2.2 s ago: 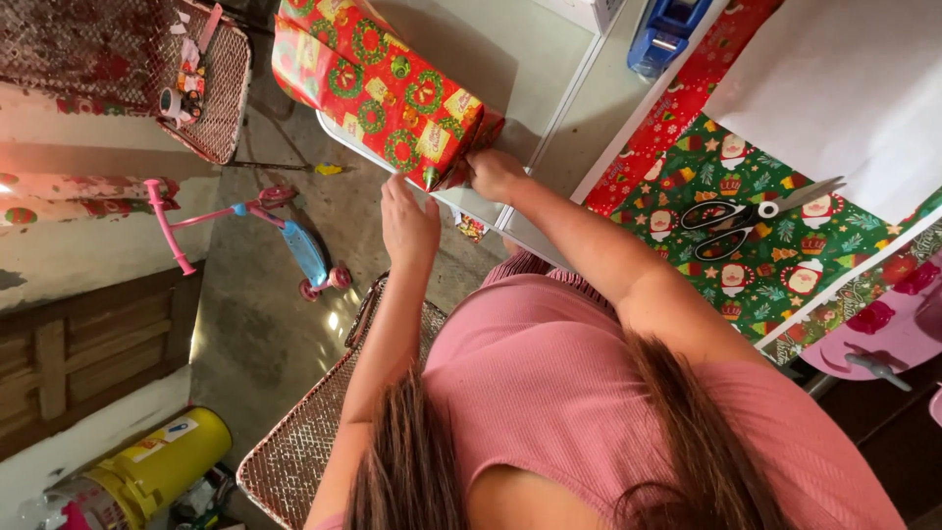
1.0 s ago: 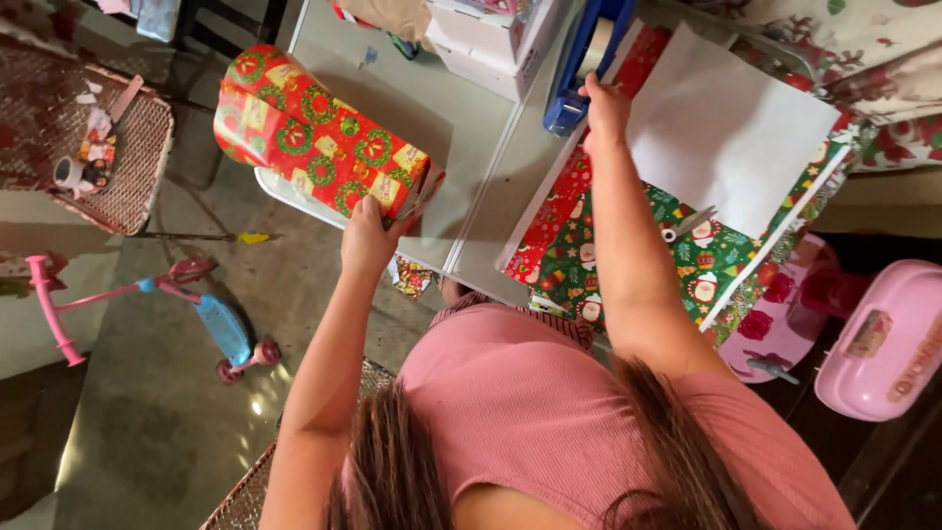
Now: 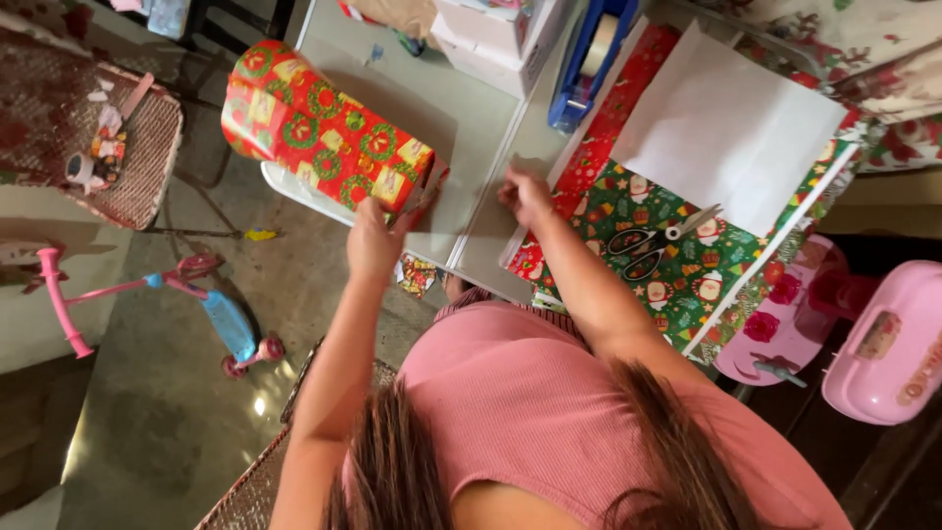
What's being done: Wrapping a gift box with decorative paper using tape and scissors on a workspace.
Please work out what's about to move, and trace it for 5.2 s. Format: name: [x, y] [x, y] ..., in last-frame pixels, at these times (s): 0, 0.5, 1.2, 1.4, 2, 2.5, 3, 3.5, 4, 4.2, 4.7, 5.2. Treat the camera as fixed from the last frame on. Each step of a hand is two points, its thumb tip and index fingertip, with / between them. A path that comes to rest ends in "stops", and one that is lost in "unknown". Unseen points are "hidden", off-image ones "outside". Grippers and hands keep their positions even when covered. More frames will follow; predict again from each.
gift box in red wreath-print paper: [333, 132] [331, 143] [331, 143] [331, 143] [325, 152] [326, 153] [324, 154] [324, 153] [324, 158] stops
strip of clear tape: [506, 180] [454, 250] [443, 220] [436, 216] [427, 205] [425, 207] hidden hidden hidden hidden hidden hidden
left hand: [410, 217]/[386, 213] [445, 258]/[438, 236] [432, 243]/[430, 232] [432, 241]/[424, 228] [433, 227]/[422, 229] [432, 226]/[422, 231] [427, 227]/[418, 234] [425, 229]/[416, 236] [422, 230]/[414, 240] [421, 239]/[399, 246] [412, 236]/[394, 251] [275, 199]/[313, 212]
right hand: [507, 164]/[507, 173] [470, 259]/[483, 259] [460, 212]/[461, 207] [450, 206]/[453, 196] [432, 191]/[435, 181] [418, 186]/[429, 186] [412, 197]/[405, 167] [410, 185]/[404, 167] [412, 211]/[403, 168] [419, 215]/[405, 169] [417, 209]/[409, 176] [379, 188]/[392, 166]

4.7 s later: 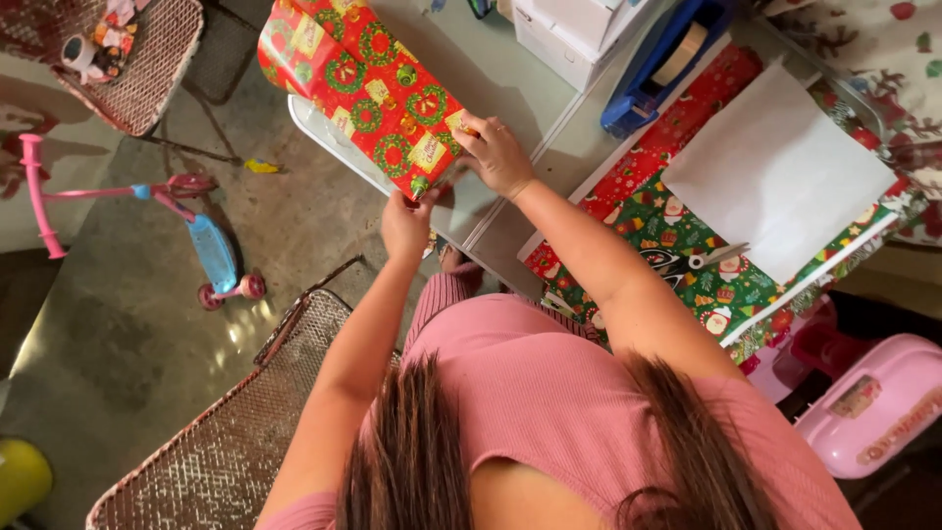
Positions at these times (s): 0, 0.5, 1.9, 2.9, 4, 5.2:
gift box in red wreath-print paper: [365, 94] [366, 97] [394, 91] [403, 108] [376, 83] [414, 86]
left hand: [439, 190]/[416, 202] [303, 122]/[336, 145] [278, 73]/[320, 76] [373, 84]/[332, 101] outside/[337, 17] [380, 228]/[398, 209]
right hand: [450, 164]/[450, 128] [418, 133]/[434, 113] [489, 153]/[495, 148] [432, 128]/[478, 171] [413, 181]/[434, 133] [387, 97]/[392, 46]

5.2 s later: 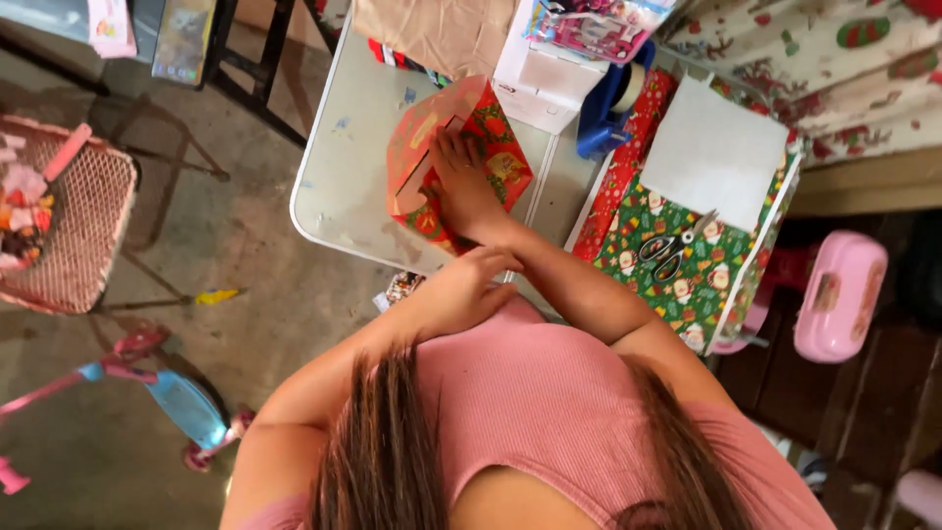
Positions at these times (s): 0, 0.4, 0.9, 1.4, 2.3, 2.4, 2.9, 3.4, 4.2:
left hand: [520, 291]/[526, 270] [526, 238]/[495, 201] [532, 210]/[487, 135] [550, 205]/[493, 139] [545, 205]/[493, 136] [545, 205]/[494, 138] [547, 209]/[495, 136] [545, 210]/[496, 139] [493, 216]/[476, 143]
right hand: [429, 182]/[429, 138] [469, 189]/[457, 182] [509, 171]/[505, 168] [496, 148]/[508, 167] [528, 166]/[536, 176] [521, 153]/[528, 165] [492, 99]/[510, 113] [512, 133]/[528, 149] [505, 227]/[499, 209]

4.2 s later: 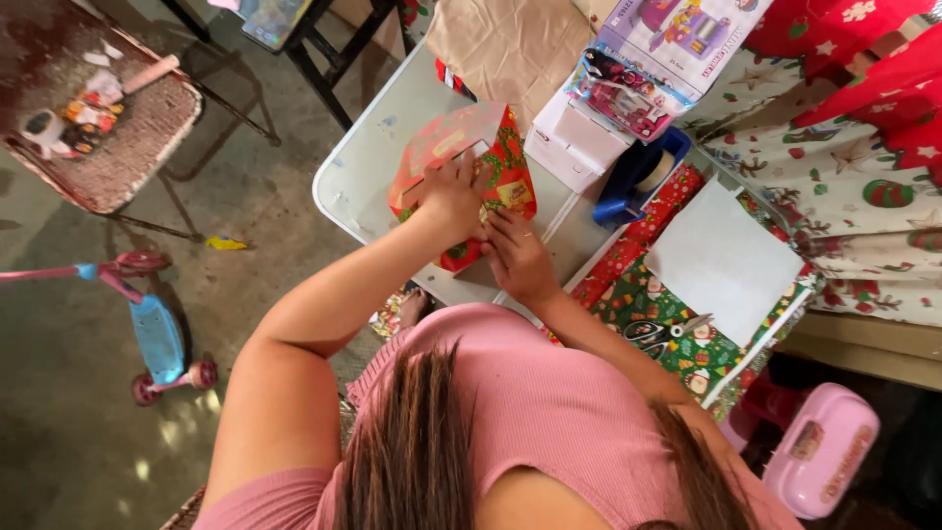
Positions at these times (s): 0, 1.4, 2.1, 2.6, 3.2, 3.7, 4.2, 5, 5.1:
left hand: [482, 237]/[488, 167] [458, 256]/[454, 264] [442, 229]/[446, 225] [432, 196]/[423, 214] [444, 214]/[436, 225] [401, 160]/[392, 171] [430, 214]/[419, 230] [418, 223]/[396, 165] [423, 217]/[414, 182]
right hand: [481, 243]/[481, 225] [464, 201]/[467, 207] [447, 261]/[452, 213] [429, 248]/[436, 210] [432, 242]/[427, 210] [424, 244]/[427, 208] [431, 247]/[427, 211] [422, 232]/[424, 220] [423, 231]/[423, 222]

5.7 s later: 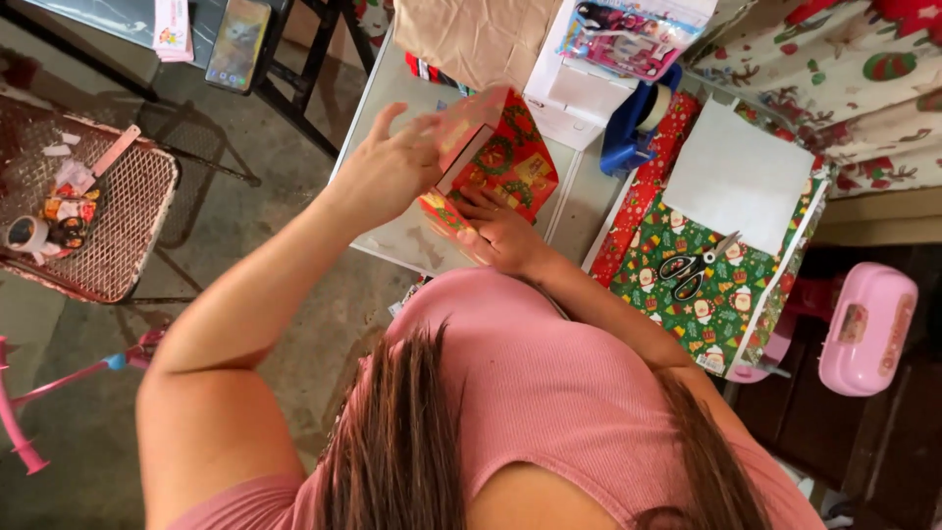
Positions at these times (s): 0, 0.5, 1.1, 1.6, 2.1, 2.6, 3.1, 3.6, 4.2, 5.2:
left hand: [433, 186]/[424, 181] [484, 191]/[490, 159] [499, 194]/[480, 181] [491, 181]/[481, 174] [466, 190]/[444, 175] [502, 158]/[481, 167] [487, 158]/[478, 168] [468, 157]/[469, 166] [473, 175]/[454, 191] [453, 171]/[449, 164]
right hand: [459, 233]/[454, 225] [523, 229]/[527, 214] [564, 191]/[575, 170] [540, 219]/[533, 207] [537, 222]/[528, 209] [535, 219]/[522, 205] [535, 219]/[523, 206] [532, 217]/[520, 205] [557, 196]/[518, 195] [561, 211]/[555, 195]

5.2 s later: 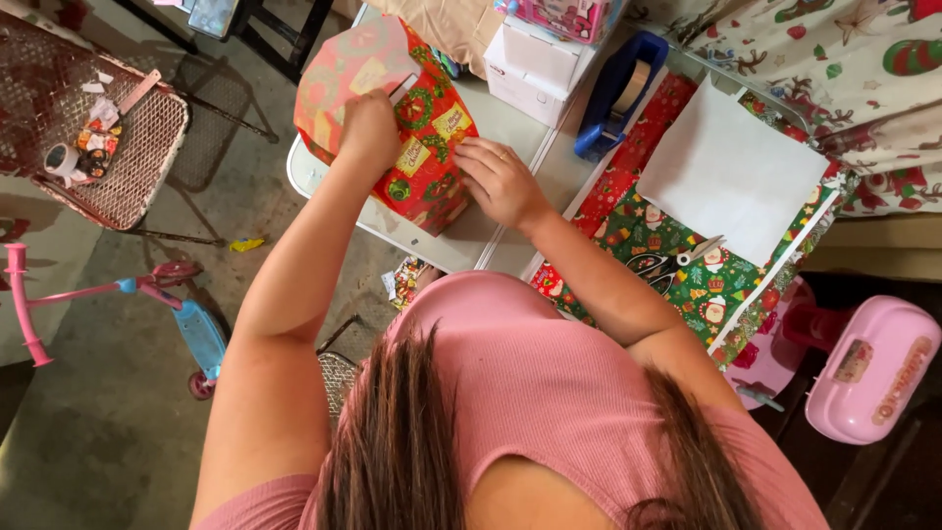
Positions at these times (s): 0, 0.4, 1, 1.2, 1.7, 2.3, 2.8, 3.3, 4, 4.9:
left hand: [383, 127]/[381, 119] [408, 149]/[384, 124] [398, 119]/[391, 105] [443, 199]/[434, 166] [447, 183]/[426, 149] stops
right hand: [459, 176]/[451, 157] [445, 190]/[442, 168] [445, 190]/[437, 176] [444, 190]/[441, 173] [630, 114]/[623, 133] [623, 109]/[613, 122] [611, 127]/[613, 121] [610, 126]/[610, 120] [611, 130]/[617, 132] [633, 55]/[644, 91]

